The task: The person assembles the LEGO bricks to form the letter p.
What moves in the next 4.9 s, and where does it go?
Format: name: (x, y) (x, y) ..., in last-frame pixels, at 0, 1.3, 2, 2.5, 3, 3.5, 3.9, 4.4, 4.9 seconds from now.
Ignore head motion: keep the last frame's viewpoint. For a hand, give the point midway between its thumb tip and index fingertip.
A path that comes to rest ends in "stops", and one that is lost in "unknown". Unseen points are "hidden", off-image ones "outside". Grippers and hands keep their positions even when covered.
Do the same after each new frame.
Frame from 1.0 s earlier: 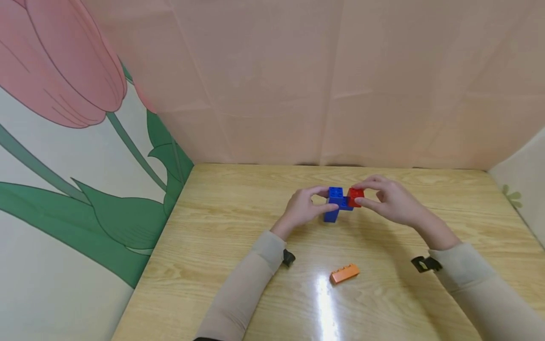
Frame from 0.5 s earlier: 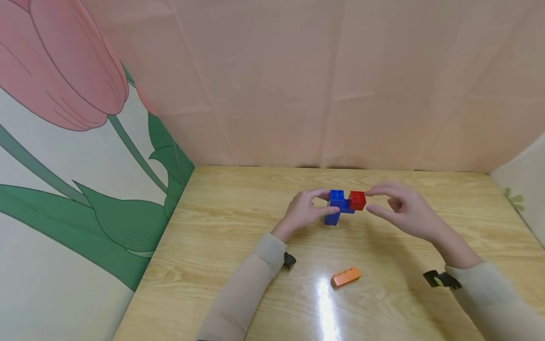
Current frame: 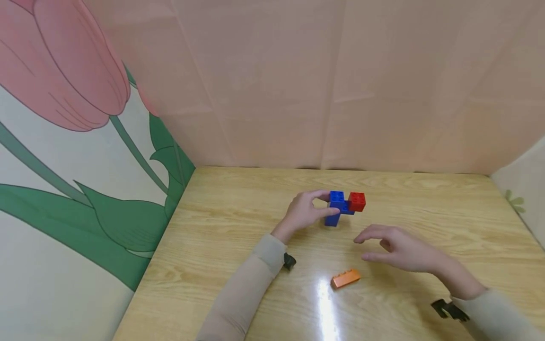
orange LEGO brick: (346, 278) (347, 277) (349, 271) (349, 247) (349, 212) (349, 195) stops
right hand: (369, 250) (363, 278) (366, 272) (368, 251) (365, 216) (365, 200) (364, 197) (360, 195) (358, 195)

